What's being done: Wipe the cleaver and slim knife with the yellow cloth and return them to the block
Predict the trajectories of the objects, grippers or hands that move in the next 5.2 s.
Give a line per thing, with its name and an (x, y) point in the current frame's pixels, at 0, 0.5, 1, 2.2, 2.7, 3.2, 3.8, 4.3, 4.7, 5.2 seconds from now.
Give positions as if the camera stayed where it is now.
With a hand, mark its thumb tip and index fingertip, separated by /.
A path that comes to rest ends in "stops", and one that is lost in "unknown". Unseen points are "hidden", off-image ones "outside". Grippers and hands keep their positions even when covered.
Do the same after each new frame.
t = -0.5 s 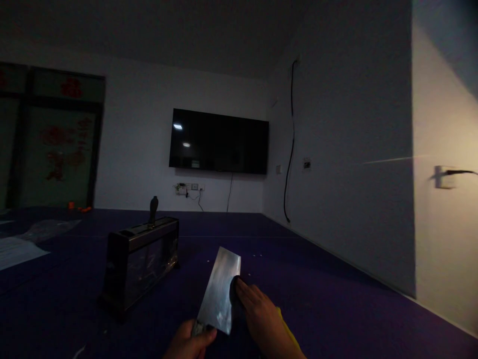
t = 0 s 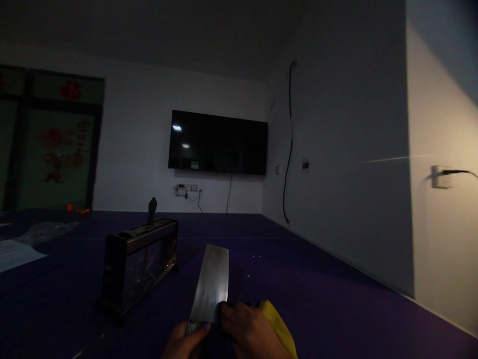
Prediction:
steel cleaver: hidden (225, 305) (215, 291) hidden (223, 294) (226, 303) (229, 316) (228, 298) (228, 299) (228, 314)
yellow cloth with dark backing: (273, 321) (245, 285) (273, 320) (278, 317) (272, 322) (242, 292) (246, 291) (274, 323) (271, 323) (240, 293)
right hand: (232, 334)/(218, 329) (257, 301)/(240, 283) (237, 327)/(220, 317) (241, 319)/(227, 305) (223, 340)/(217, 332) (255, 307)/(237, 289) (259, 301)/(244, 285) (228, 334)/(218, 327) (218, 350)/(214, 343) (255, 305)/(235, 289)

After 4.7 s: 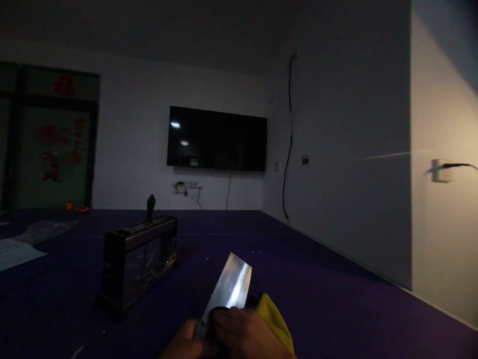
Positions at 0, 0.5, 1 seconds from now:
steel cleaver: (228, 294) (228, 308) (229, 309)
yellow cloth with dark backing: (270, 316) (240, 288) (241, 286)
left hand: (212, 350)/(209, 331) outside/(211, 343) outside/(209, 345)
right hand: (218, 343)/(215, 336) (254, 299)/(235, 284) (255, 298)/(236, 280)

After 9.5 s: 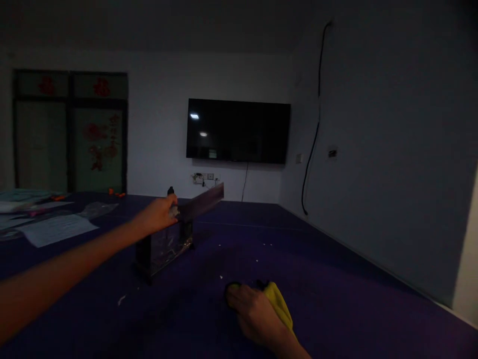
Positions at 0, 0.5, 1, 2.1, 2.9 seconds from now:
steel cleaver: (199, 204) (166, 182) (162, 191) (183, 193) (185, 202)
left hand: (176, 220)/(177, 210) (146, 172)/(148, 163) (149, 174)/(153, 168) (185, 200)/(184, 206) (181, 202)/(167, 204)

